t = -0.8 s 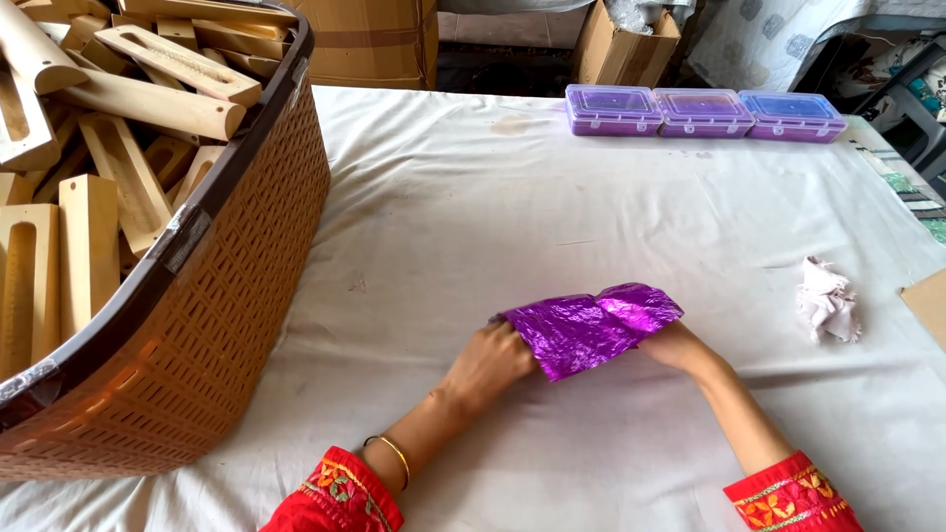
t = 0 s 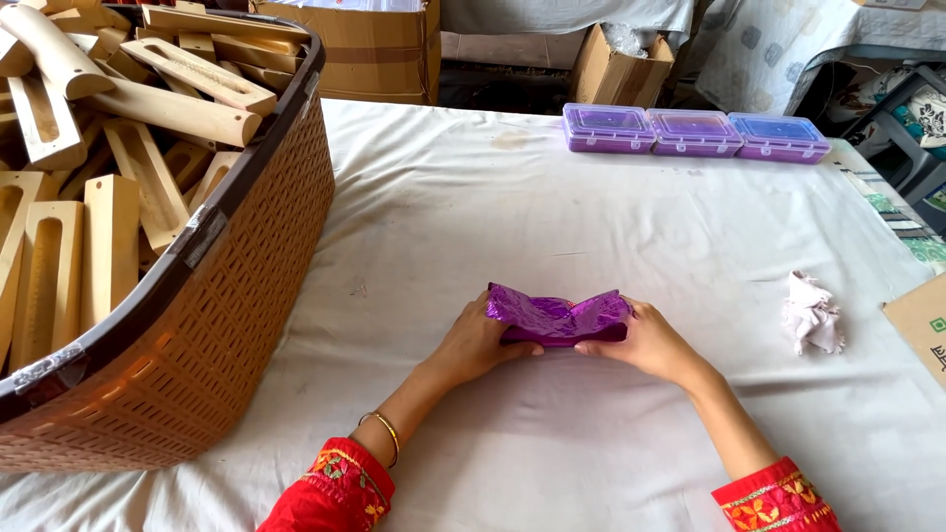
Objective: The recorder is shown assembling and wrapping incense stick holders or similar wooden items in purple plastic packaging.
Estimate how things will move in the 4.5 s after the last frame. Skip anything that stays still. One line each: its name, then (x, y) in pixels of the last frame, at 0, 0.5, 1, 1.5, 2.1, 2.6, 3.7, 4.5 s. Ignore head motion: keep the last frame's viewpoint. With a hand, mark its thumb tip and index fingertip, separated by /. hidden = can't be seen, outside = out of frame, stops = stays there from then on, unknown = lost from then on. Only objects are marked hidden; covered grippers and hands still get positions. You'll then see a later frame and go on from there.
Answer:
left hand: (538, 352)/(538, 316) (531, 335)/(516, 321) (519, 342)/(503, 324) (515, 328)/(496, 307) (497, 317)/(489, 320) (503, 312)/(517, 299) (517, 317)/(528, 311) (519, 323)/(533, 315)
right hand: (579, 349)/(584, 317) (584, 338)/(592, 325) (590, 348)/(597, 313) (598, 333)/(601, 310) (616, 319)/(627, 283) (618, 319)/(613, 280) (595, 332)/(580, 309) (572, 346)/(571, 317)

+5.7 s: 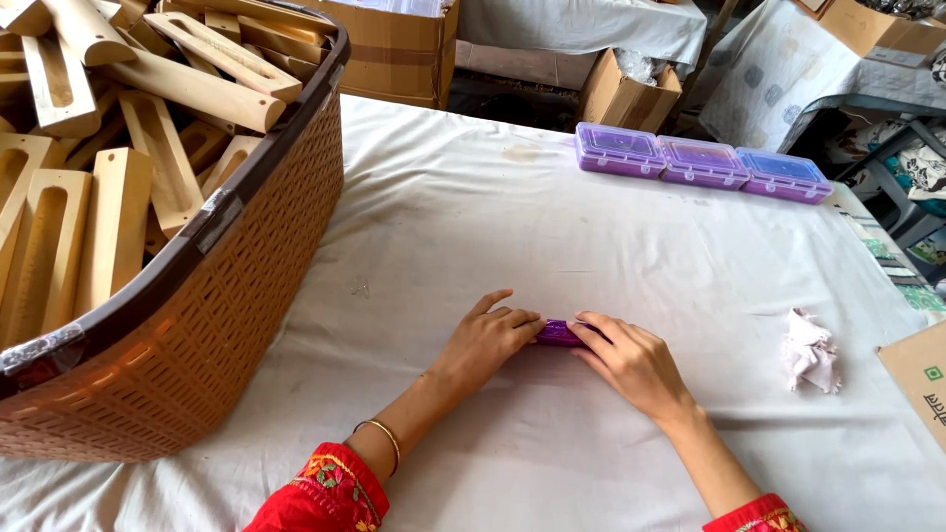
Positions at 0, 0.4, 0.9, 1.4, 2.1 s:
purple foil-wrapped incense holder: (556, 334) (551, 327) (542, 316) (399, 259) (386, 268)
left hand: (527, 336)/(539, 323) (534, 339)/(536, 315) (524, 331)/(531, 298) (398, 270)/(380, 282) (379, 270)/(360, 280)
right hand: (578, 355)/(575, 325) (578, 344)/(571, 321) (583, 336)/(579, 312) (592, 332)/(585, 315) (591, 333)/(584, 320)

